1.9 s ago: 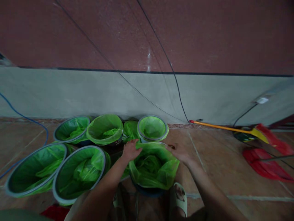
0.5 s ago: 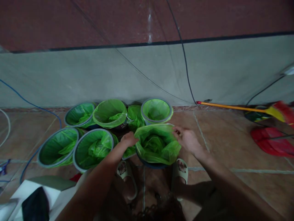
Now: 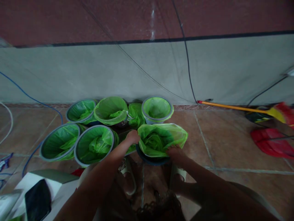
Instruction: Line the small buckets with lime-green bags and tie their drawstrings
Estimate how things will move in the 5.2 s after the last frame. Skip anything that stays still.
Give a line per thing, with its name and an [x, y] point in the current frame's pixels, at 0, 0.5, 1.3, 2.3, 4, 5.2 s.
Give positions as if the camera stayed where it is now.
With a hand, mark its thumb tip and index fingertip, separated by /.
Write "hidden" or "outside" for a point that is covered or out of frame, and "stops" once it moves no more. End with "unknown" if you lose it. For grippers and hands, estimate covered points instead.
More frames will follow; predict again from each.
lime-green drawstring bag: [160, 140] [158, 140] [159, 138] [158, 139] [157, 149] [157, 149]
left hand: [139, 138]/[138, 140] [134, 135]/[133, 136] [141, 137]/[142, 133] [143, 144]/[147, 146] [164, 136]/[163, 139] [159, 136]/[163, 135]
right hand: [170, 156]/[168, 156] [165, 157]/[162, 146] [150, 150]/[154, 156] unknown

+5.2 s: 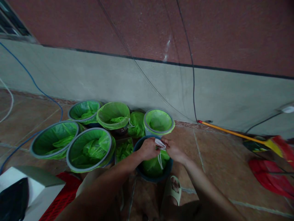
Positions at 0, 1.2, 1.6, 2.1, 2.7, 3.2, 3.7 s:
lime-green drawstring bag: [156, 163] [157, 158] [156, 157] [155, 163] [154, 160] [154, 160] [156, 162]
left hand: [159, 150]/[163, 150] [158, 142]/[159, 144] [160, 132]/[158, 136] [161, 148]/[162, 152] [158, 139]/[157, 146] [158, 144]/[159, 144] [159, 140]/[160, 140]
right hand: [161, 146]/[158, 146] [174, 139]/[173, 142] [168, 136]/[168, 136] [159, 144]/[160, 146] [160, 145]/[159, 146] [162, 147]/[162, 151] [160, 141]/[156, 142]

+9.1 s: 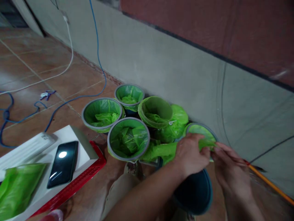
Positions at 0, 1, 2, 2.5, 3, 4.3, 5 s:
lime-green drawstring bag: [172, 150] outside hidden hidden hidden outside outside
right hand: [219, 150]/[221, 146] outside unknown

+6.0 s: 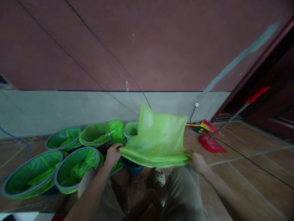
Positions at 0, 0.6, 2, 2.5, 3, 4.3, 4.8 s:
lime-green drawstring bag: [158, 140] [145, 158] [134, 160] [140, 162] [159, 141] [177, 197] [161, 191]
left hand: [120, 149]/[124, 144] [119, 144]/[120, 139] [103, 141]/[104, 136] [100, 145]/[100, 142] [115, 142]/[120, 137] [149, 166]/[147, 164] unknown
right hand: [189, 155]/[182, 150] [183, 154]/[178, 153] unknown

